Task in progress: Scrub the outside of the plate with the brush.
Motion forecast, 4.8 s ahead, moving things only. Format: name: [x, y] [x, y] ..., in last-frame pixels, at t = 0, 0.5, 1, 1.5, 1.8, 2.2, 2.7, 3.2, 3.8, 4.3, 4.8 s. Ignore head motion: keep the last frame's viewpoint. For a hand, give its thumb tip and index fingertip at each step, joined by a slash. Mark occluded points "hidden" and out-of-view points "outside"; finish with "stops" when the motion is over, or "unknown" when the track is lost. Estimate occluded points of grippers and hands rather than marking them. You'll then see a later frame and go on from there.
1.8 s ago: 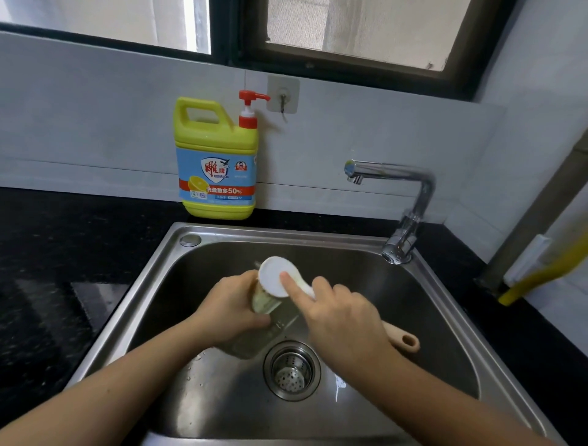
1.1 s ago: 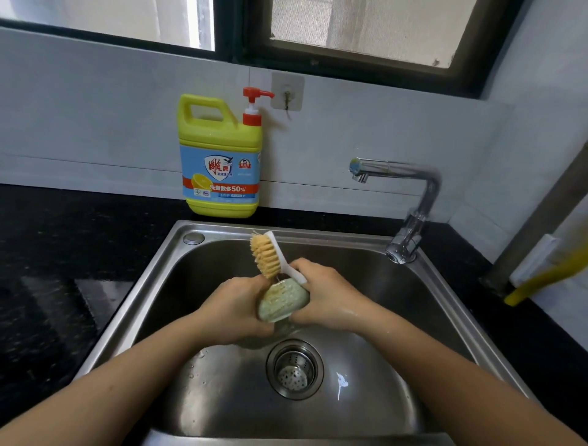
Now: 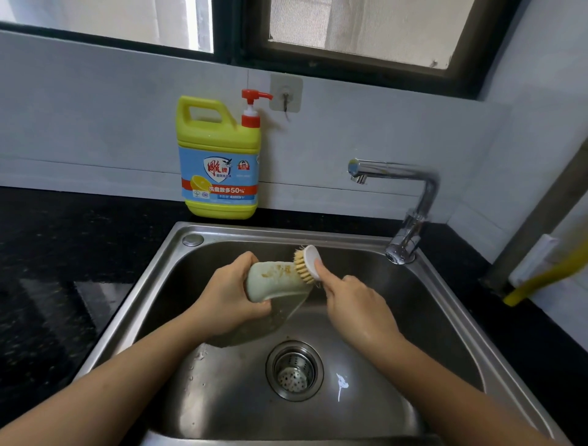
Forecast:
pale green square plate: [274, 299] [272, 304] [272, 305] [271, 307] [270, 307] [270, 307] [271, 312] [267, 305] [268, 298] [276, 304] [275, 309]
white dish brush with wooden handle: [314, 269] [314, 282] [310, 280] [307, 280] [305, 276] [306, 275] [301, 289] [308, 284] [329, 272] [328, 265] [308, 274]
left hand: [269, 305]/[260, 281] [276, 313]/[264, 286] [276, 313]/[265, 284] [277, 314]/[267, 284] [279, 314]/[266, 283] [276, 308]/[265, 281] [277, 308]/[262, 278] [269, 293]/[253, 269] [266, 283]/[247, 263] [280, 302]/[263, 276] [281, 310]/[269, 282]
right hand: [327, 280]/[312, 247] [333, 297]/[315, 257] [328, 296]/[313, 256] [329, 296]/[308, 257] [327, 299]/[303, 255] [329, 290]/[308, 249] [305, 313]/[280, 278] [322, 305]/[292, 271] [345, 298]/[323, 259] [336, 274]/[323, 249] [327, 286]/[304, 252]

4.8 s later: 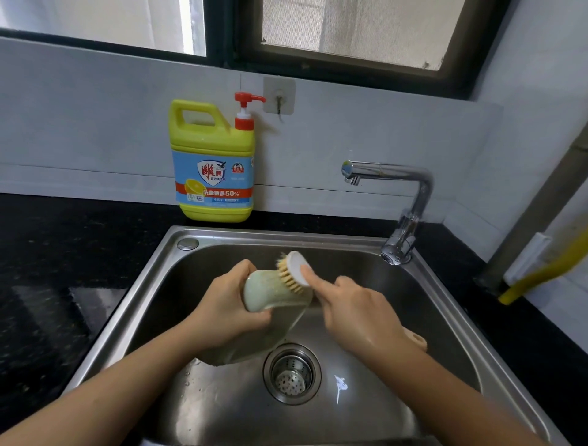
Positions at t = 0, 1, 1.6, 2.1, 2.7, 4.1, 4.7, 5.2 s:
pale green square plate: [270, 313] [259, 306] [274, 320] [278, 315] [281, 294] [272, 294] [266, 295] [262, 293]
white dish brush with wooden handle: [303, 277] [308, 287] [322, 263] [304, 264] [340, 267] [334, 263] [322, 261] [322, 260]
left hand: [277, 313]/[264, 285] [262, 291]/[245, 269] [279, 310]/[265, 285] [285, 314]/[275, 281] [267, 298]/[261, 269] [258, 279]/[248, 252] [253, 266]/[237, 249] [246, 264]/[232, 250]
right hand: [322, 289]/[299, 254] [319, 311]/[293, 270] [302, 295]/[311, 228] [286, 320]/[293, 275] [312, 291]/[313, 266] [343, 269]/[332, 241] [334, 288]/[314, 243] [335, 290]/[318, 243]

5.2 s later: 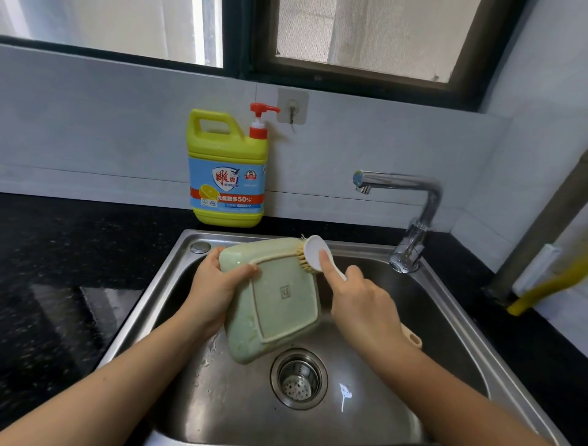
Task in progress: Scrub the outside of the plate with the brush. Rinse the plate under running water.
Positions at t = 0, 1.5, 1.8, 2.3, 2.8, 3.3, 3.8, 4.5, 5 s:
pale green square plate: [273, 297] [264, 285] [266, 296] [263, 295] [260, 296] [267, 292] [265, 285] [300, 294] [314, 289]
white dish brush with wooden handle: [332, 267] [344, 302] [313, 278] [301, 283] [292, 284] [316, 262] [305, 320] [397, 230] [392, 232]
left hand: [258, 268]/[245, 255] [249, 259]/[234, 247] [253, 263]/[241, 253] [247, 259]/[236, 251] [247, 257]/[236, 248] [246, 256]/[234, 249] [246, 255]/[231, 248] [305, 271]/[293, 254] [314, 261]/[300, 249]
right hand: [344, 296]/[328, 249] [363, 317]/[331, 287] [322, 304]/[301, 267] [309, 306]/[287, 271] [306, 301]/[281, 269] [326, 282]/[307, 252] [323, 336]/[289, 306] [414, 240]/[410, 232] [409, 243]/[405, 233]

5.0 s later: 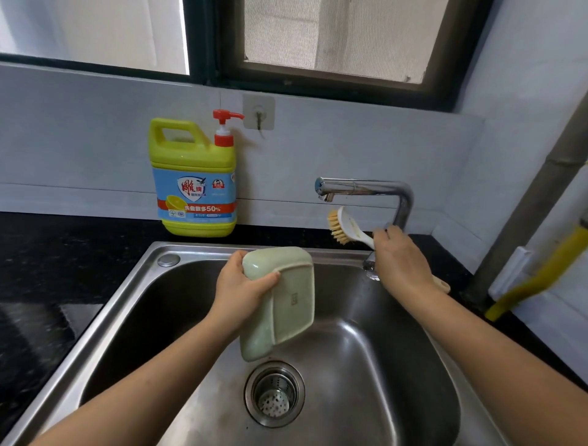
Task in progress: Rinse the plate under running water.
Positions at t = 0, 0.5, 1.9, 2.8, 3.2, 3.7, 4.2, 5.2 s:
pale green square plate: [279, 302] [292, 301] [300, 308] [289, 294] [291, 290] [307, 300] [296, 295] [286, 293]
white dish brush with wooden handle: [365, 238] [366, 242] [321, 264] [350, 274] [348, 290] [340, 261] [316, 261] [331, 253]
left hand: [279, 272]/[264, 260] [294, 272]/[280, 261] [308, 291]/[302, 270] [285, 270]/[271, 258] [274, 262]/[261, 251] [305, 304]/[305, 275] [299, 274]/[287, 253] [279, 273]/[271, 253]
right hand: [382, 249]/[377, 238] [384, 255]/[381, 243] [333, 276]/[309, 244] [338, 276]/[337, 250] [321, 308]/[327, 274] [334, 315]/[322, 241] [331, 273]/[304, 239] [346, 264]/[323, 234]

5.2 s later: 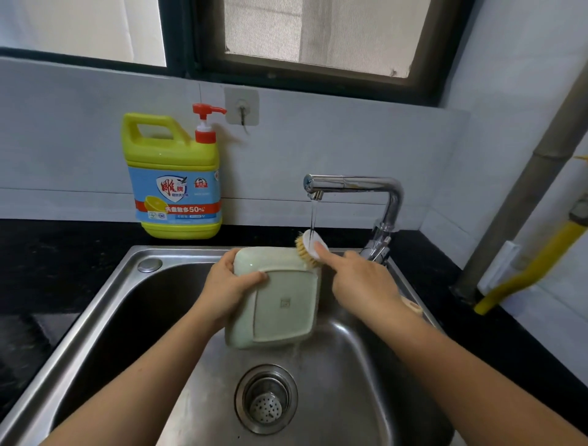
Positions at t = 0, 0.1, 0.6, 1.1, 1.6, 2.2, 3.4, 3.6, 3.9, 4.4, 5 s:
pale green square plate: [276, 296] [274, 293] [276, 289] [272, 287] [273, 274] [271, 267] [288, 298] [291, 303] [286, 297] [290, 300] [299, 304]
white dish brush with wooden handle: [322, 253] [326, 255] [333, 274] [319, 252] [314, 321] [323, 317] [352, 294] [332, 270] [310, 308] [334, 271] [347, 277]
left hand: [268, 276]/[259, 254] [262, 270]/[251, 252] [247, 266]/[245, 246] [242, 263]/[244, 254] [244, 257]/[237, 252] [238, 253]/[236, 251] [266, 269]/[259, 255] [271, 271]/[265, 256] [263, 269]/[257, 256] [278, 277]/[273, 257] [305, 301]/[307, 261]
right hand: [337, 264]/[313, 233] [350, 269]/[322, 236] [353, 291]/[333, 256] [339, 265]/[318, 232] [330, 333]/[295, 306] [335, 321]/[302, 300] [358, 324]/[337, 289] [336, 282]/[316, 240] [316, 332]/[289, 305] [353, 285]/[332, 248] [360, 294]/[338, 254]

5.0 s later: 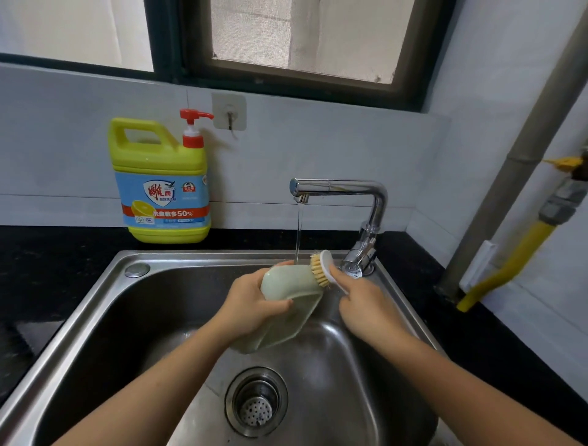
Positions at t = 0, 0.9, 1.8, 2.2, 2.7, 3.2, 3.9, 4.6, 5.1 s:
pale green square plate: [287, 305] [268, 304] [299, 308] [294, 320] [292, 313] [271, 315] [273, 298] [290, 304] [287, 311]
white dish brush with wooden handle: [334, 278] [332, 300] [321, 248] [318, 265] [294, 301] [317, 271] [284, 202] [298, 205] [327, 287]
left hand: [293, 302]/[295, 263] [274, 359]/[305, 337] [276, 350]/[283, 353] [258, 353]/[263, 352] [270, 331]/[261, 322] [233, 297]/[244, 309] [234, 291]/[241, 297] [250, 292]/[256, 301] [244, 289]/[255, 300]
right hand: [347, 295]/[325, 256] [313, 320]/[311, 310] [331, 267]/[328, 260] [327, 284]/[324, 271] [319, 306]/[302, 263] [310, 286]/[303, 285] [297, 207]/[293, 199] [305, 212]/[307, 203] [341, 287]/[318, 259]

